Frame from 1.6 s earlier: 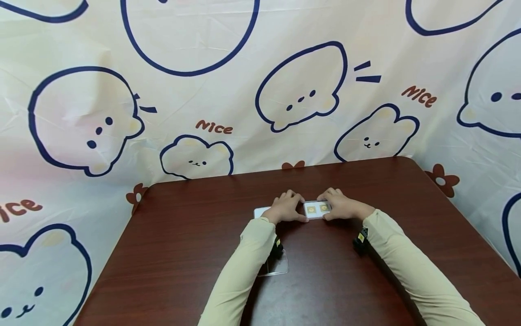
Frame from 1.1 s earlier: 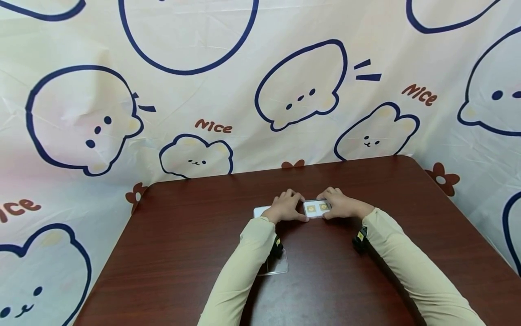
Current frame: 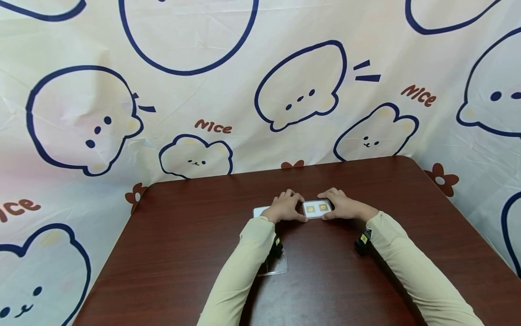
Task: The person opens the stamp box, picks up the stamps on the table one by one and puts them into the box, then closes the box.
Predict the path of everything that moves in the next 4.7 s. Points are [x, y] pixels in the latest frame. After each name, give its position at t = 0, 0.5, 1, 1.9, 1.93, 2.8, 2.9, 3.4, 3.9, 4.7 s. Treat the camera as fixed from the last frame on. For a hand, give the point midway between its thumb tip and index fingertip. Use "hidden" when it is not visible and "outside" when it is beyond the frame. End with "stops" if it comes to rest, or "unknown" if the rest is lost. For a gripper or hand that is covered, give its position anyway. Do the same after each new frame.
green stamp: hidden hidden [363, 216] [363, 216] [363, 216] [362, 216] [363, 216] [350, 212] [319, 206] [279, 210]
left hand: [301, 210] [298, 205] [280, 201] [257, 213] [256, 213] [254, 216] stops
right hand: [314, 206] [324, 204] [341, 207] [356, 214] [356, 215] [357, 216] [357, 216] [346, 211] [314, 207] [274, 212]

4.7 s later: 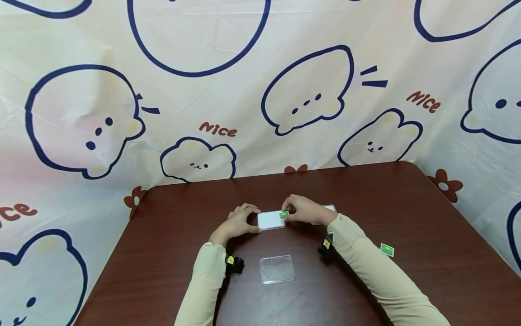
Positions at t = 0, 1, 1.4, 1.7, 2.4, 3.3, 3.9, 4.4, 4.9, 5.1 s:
green stamp: [284, 215] [267, 220] stops
right hand: [279, 216] [261, 221] [262, 221] [273, 215] [328, 216] [382, 246] stops

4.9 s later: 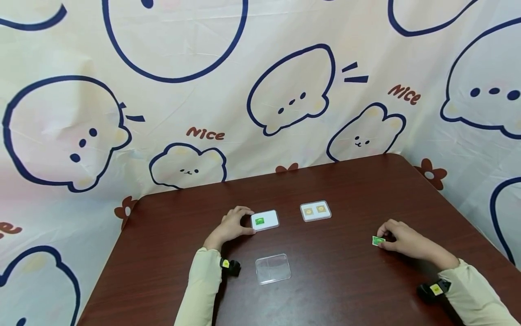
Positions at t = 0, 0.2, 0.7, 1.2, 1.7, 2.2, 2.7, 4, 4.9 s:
green stamp: [379, 242] [377, 241] [368, 238] [339, 219] [302, 209] [283, 211] [272, 215] [271, 219] [271, 219]
right hand: [373, 242] [372, 241] [363, 237] [336, 218] [298, 208] [278, 211] [266, 216] [266, 238] [275, 266]

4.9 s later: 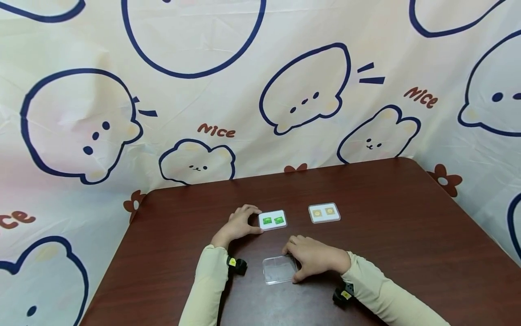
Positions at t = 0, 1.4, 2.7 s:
clear plastic box lid: [280, 270] [272, 222] [273, 219]
right hand: [282, 267] [273, 221] [272, 217]

